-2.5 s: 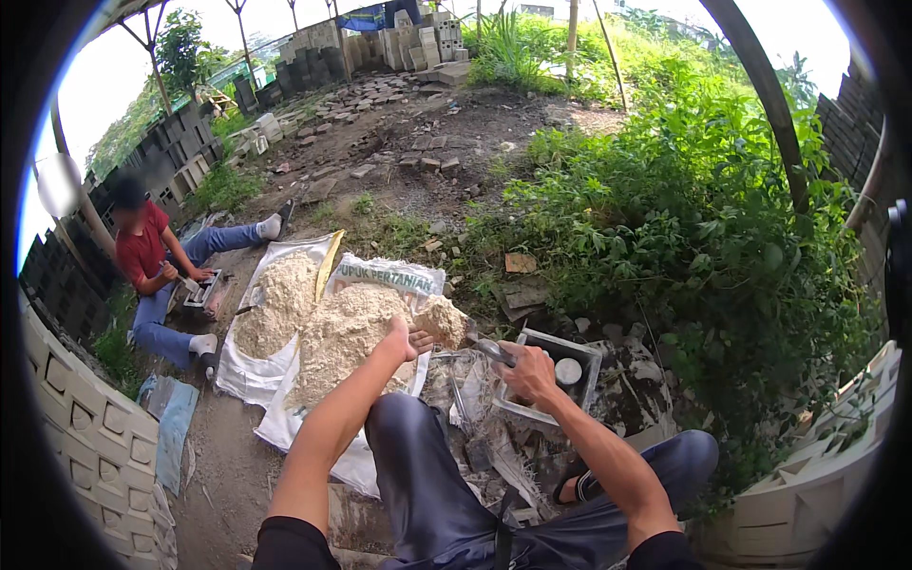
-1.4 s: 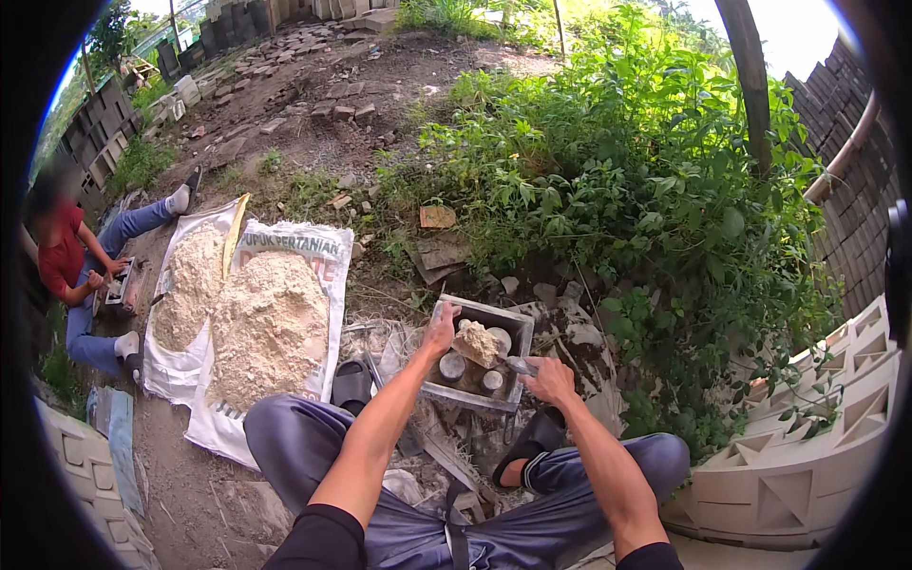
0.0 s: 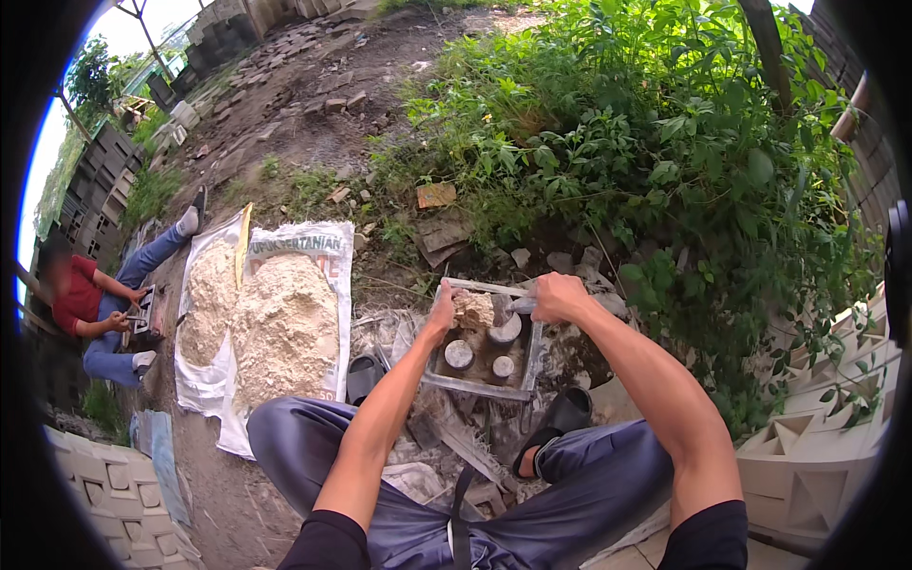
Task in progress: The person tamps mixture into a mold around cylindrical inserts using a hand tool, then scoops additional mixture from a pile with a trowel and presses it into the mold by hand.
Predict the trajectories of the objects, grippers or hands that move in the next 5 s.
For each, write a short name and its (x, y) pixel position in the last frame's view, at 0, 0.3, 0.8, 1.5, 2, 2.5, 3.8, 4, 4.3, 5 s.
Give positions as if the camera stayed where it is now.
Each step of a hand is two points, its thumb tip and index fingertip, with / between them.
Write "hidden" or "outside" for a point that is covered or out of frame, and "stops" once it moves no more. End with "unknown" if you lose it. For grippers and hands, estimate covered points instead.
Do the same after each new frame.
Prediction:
metal trowel with grey handle: (504, 305) (509, 306) (512, 295) (503, 287) (512, 291) (526, 280) stops
left hand: (442, 280)/(460, 290) (445, 280)/(456, 287) (466, 309)/(465, 300) (448, 334)/(454, 320) (455, 335)/(456, 322) (470, 336)/(457, 319) (476, 346)/(472, 331) (474, 348)/(469, 339) (459, 320)/(459, 318) (445, 322)/(457, 310)
right hand: (546, 310)/(546, 303) (552, 307)/(551, 301) (545, 299)/(545, 297) (532, 292)/(530, 292) (541, 291)/(538, 291) (553, 288)/(549, 285) (562, 283)/(560, 282) (564, 286)/(562, 284) stops

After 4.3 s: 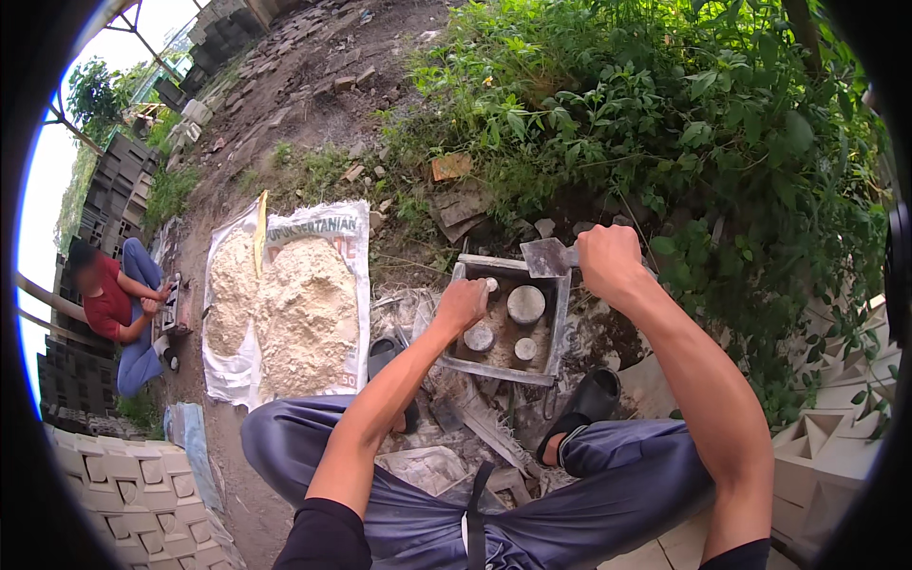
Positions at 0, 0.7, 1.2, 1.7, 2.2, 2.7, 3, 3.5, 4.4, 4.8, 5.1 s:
metal trowel with grey handle: (556, 256) (549, 258) (549, 263) (547, 260) (549, 264) (555, 263) (556, 266) (553, 263) (424, 338) (372, 357) (359, 361)
left hand: (480, 299)/(480, 297) (466, 301)/(478, 288) (461, 315)/(468, 301) (450, 353)/(452, 339) (451, 351)/(447, 348) (454, 336)/(456, 326) (466, 299)/(473, 283) (460, 311)/(462, 304) (303, 320)/(307, 308) (290, 315)/(295, 312) (273, 321)/(278, 316)
right hand: (593, 264)/(591, 264) (593, 269)/(592, 268) (596, 270)/(593, 268) (592, 269)/(590, 267) (587, 270)/(584, 268) (592, 270)/(588, 268) (592, 272)/(592, 272) (597, 272)/(595, 268) (453, 354)/(462, 333) (392, 375)/(404, 357) (373, 378)/(385, 366)

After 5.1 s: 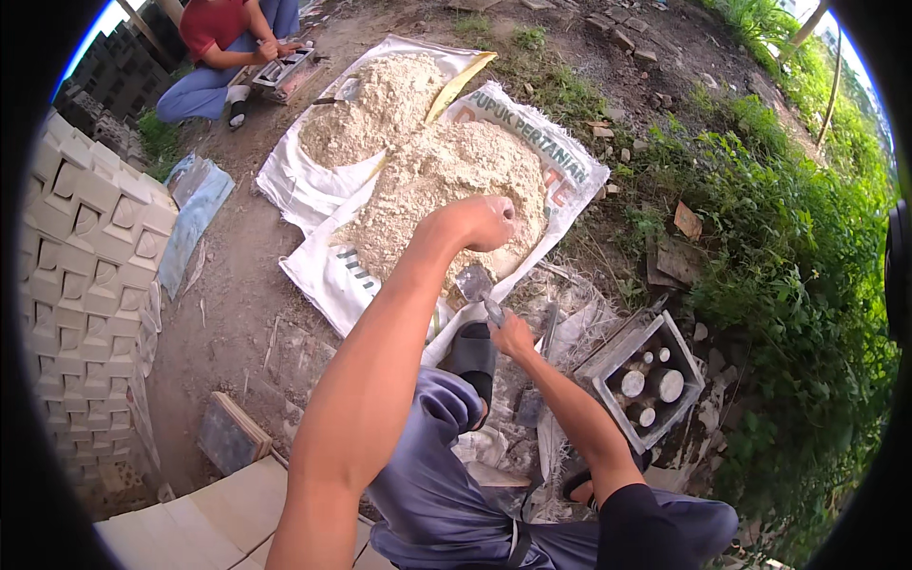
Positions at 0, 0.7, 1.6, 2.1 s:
metal trowel with grey handle: (484, 296) (470, 276) (508, 276) (654, 356)
left hand: (512, 228)/(504, 217) (476, 216)/(469, 211) (498, 194)/(485, 188) (612, 215)/(591, 204)
right hand: (489, 325)/(504, 320) (471, 300)/(484, 289) (521, 308)/(527, 292) (665, 403)/(678, 378)

